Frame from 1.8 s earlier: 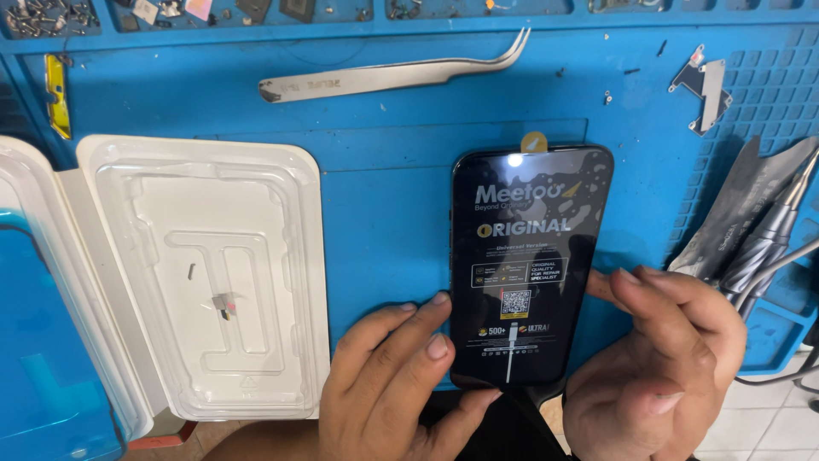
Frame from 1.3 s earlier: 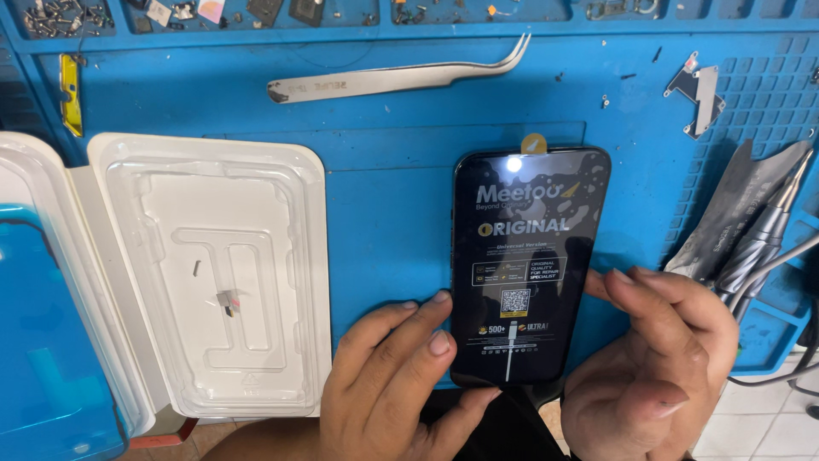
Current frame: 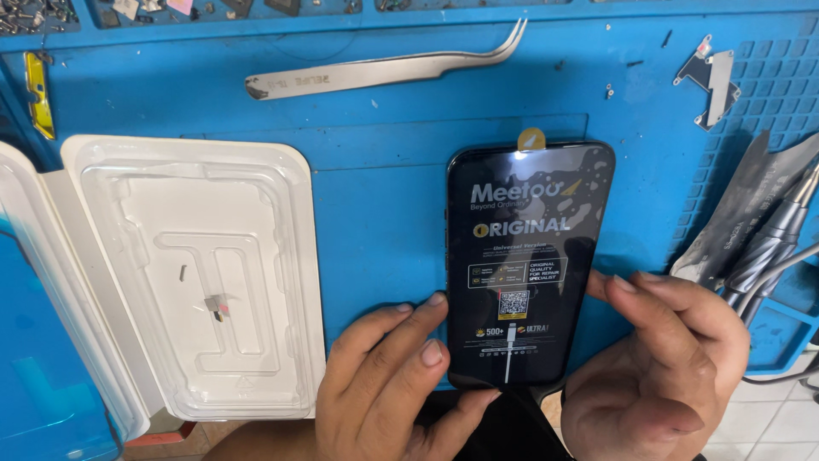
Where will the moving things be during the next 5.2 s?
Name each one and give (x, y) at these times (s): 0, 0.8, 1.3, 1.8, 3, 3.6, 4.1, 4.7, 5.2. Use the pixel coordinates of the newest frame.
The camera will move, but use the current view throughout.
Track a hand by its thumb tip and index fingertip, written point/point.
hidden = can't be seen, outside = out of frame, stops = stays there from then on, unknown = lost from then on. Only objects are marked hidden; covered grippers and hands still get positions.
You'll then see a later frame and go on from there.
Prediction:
black Meetoo phone screen: (526, 265) (526, 265) (526, 265) (526, 265) (526, 265) (526, 265) (526, 265) (506, 266) (508, 274)
left hand: (497, 388)/(436, 336) (489, 412)/(426, 354) (482, 437)/(422, 365) (488, 447)/(418, 376) (493, 422)/(425, 347) (484, 429)/(426, 353) (486, 455)/(409, 398) outside/(403, 432) outside/(440, 432)
right hand: (680, 428)/(621, 287) (681, 445)/(618, 292) outside/(621, 329) outside/(616, 337) outside/(623, 283) outside/(621, 286) (733, 447)/(641, 286) (580, 262)/(592, 221) (583, 303)/(565, 244)

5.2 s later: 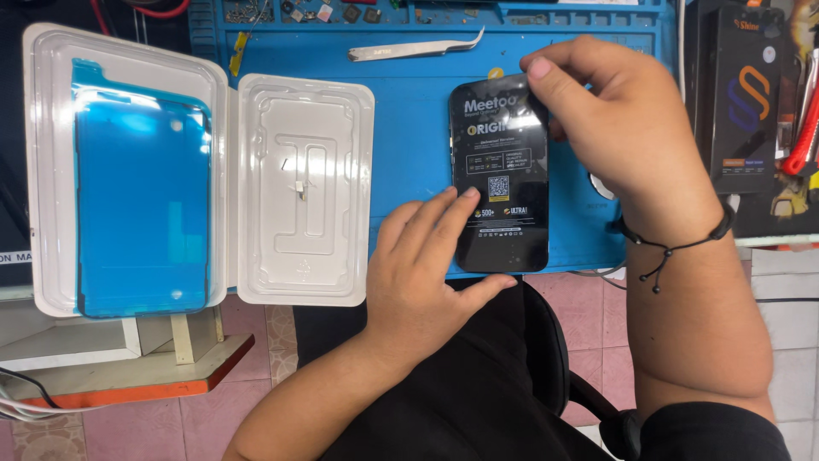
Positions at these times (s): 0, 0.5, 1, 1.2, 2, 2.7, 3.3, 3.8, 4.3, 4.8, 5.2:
black Meetoo phone screen: (499, 174) (486, 170) (468, 167) (463, 169) stops
left hand: (506, 283)/(468, 194) (501, 286)/(488, 201) (486, 292)/(501, 220) (486, 290)/(496, 220) (490, 285)/(493, 217) stops
right hand: (533, 67)/(524, 71) (526, 39)/(498, 43) (503, 45)/(478, 37) (519, 85)/(515, 66) (488, 202)/(486, 186) (486, 173)/(495, 154) (479, 168)/(479, 153) (477, 170)/(475, 151) (473, 166)/(469, 151) (475, 164)/(470, 151) (485, 156)/(485, 139)

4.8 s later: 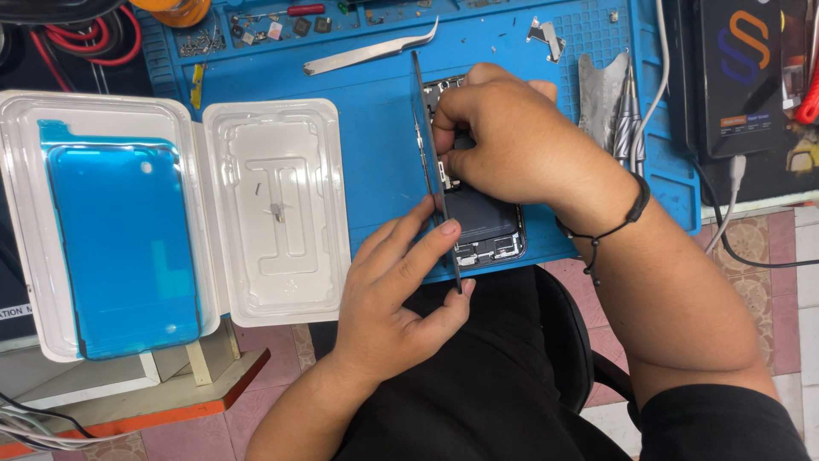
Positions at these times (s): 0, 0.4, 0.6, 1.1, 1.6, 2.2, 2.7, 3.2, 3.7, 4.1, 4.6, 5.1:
black Meetoo phone screen: (435, 172) (436, 173) (437, 172) (447, 169) (483, 172) (289, 249) (155, 326) (145, 334) (160, 315) (232, 279) (230, 287) (268, 280)
small flex cable with pink tab: (275, 211) (275, 211) (275, 211) (275, 211) (275, 211) (275, 211) (275, 211) (259, 236) (239, 268) hidden hidden hidden
left hand: (468, 286)/(456, 221) (467, 286)/(455, 220) (466, 287)/(457, 223) (472, 291)/(430, 195) (453, 352)/(404, 268) (335, 367)/(281, 263) (147, 398)/(208, 284) (122, 407)/(188, 294) (154, 390)/(194, 276) (221, 359)/(231, 262) (243, 358)/(253, 262) (278, 305)/(281, 259)
right hand: (449, 163)/(442, 151) (452, 156)/(449, 139) (480, 142)/(482, 121) (468, 225)/(464, 158) (519, 203)/(499, 155) (332, 373)/(312, 277) (261, 232)/(256, 200) (276, 209)/(263, 175) (232, 259)/(219, 210) (213, 332)/(197, 287) (245, 312)/(221, 206) (274, 291)/(272, 159)

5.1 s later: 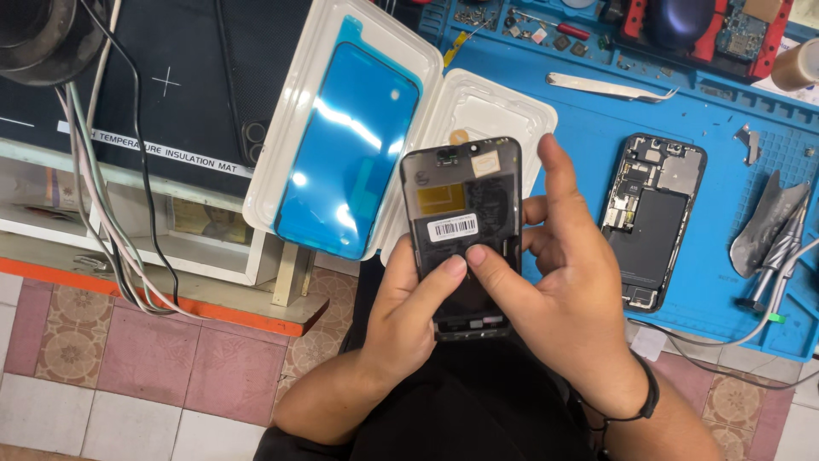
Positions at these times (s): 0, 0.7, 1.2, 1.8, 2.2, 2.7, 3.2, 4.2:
black Meetoo phone screen: (463, 239) (484, 250) (492, 260) (500, 265) (498, 261) (505, 270) (526, 281) (531, 287)
small flex cable with pink tab: hidden (490, 276) (498, 289) (499, 286) (494, 286) (501, 291) (513, 304) (518, 305)
left hand: (451, 265)/(460, 226) (477, 286)/(479, 230) (489, 303)/(490, 248) (493, 298)/(494, 238) (487, 296)/(498, 242) (493, 303)/(504, 241) (486, 311)/(486, 229) (464, 287)/(478, 233)
right hand: (477, 252)/(554, 139) (516, 270)/(571, 189) (572, 261)/(585, 217) (534, 297)/(529, 249) (531, 295)/(526, 250) (538, 304)/(532, 260) (561, 322)/(554, 271) (591, 322)/(573, 274)

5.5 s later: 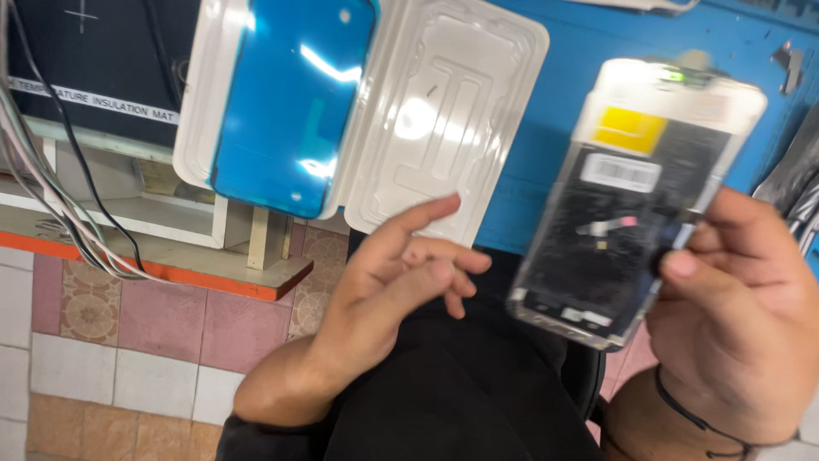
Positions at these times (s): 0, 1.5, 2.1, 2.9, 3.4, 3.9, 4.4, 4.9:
black Meetoo phone screen: (630, 205) (591, 200) (597, 198) (591, 167) (447, 142) (440, 131) (438, 128) (434, 124)
small flex cable with pink tab: (609, 228) (564, 222) (570, 218) (569, 179) (439, 146) (434, 137) (432, 134) (430, 130)
left hand: (436, 268)/(452, 203) (482, 304)/(496, 226) (475, 301)/(495, 231) (350, 284)/(358, 267) (237, 229)/(204, 189) (256, 202)/(216, 167) stops
right hand: (674, 250)/(674, 189) (630, 250)/(635, 185) (637, 252)/(640, 195) (616, 202)/(619, 141) (482, 174)/(532, 75) (465, 161)/(508, 71) (468, 157)/(496, 75) (463, 154)/(488, 61)

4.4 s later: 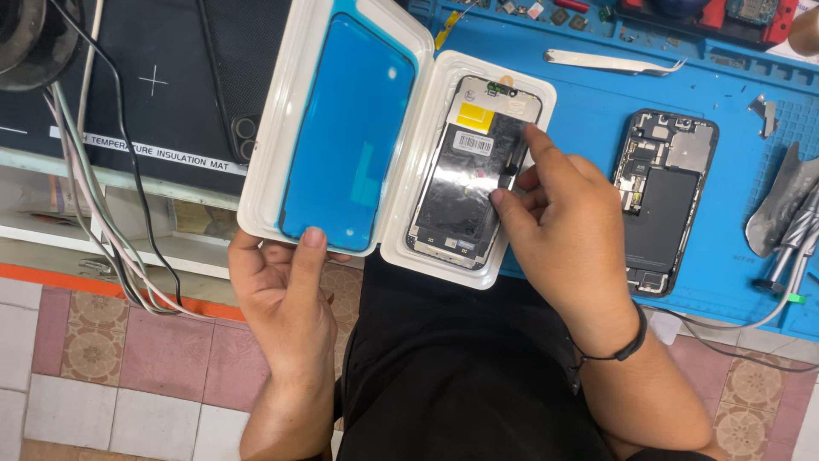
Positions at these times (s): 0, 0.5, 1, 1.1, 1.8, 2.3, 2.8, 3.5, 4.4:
blue adhesive seal sheet: (346, 128) (346, 128) (346, 128) (346, 128) (346, 128) (346, 128) (346, 128) (346, 128) (467, 156)
left hand: (313, 234)/(277, 208) (310, 235)/(274, 209) (327, 243)/(287, 208) (345, 247)/(304, 208) (452, 256)/(378, 223) (447, 246)/(380, 217) (448, 243)/(384, 216) (380, 249)/(364, 229) (343, 260)/(320, 230)
right hand: (501, 197)/(527, 127) (497, 195)/(522, 117) (494, 196)/(523, 114) (491, 196)/(532, 108) (490, 193)/(528, 119) (485, 227)/(531, 126) (485, 244)/(535, 133) (469, 180)/(488, 121) (501, 86)/(500, 76)

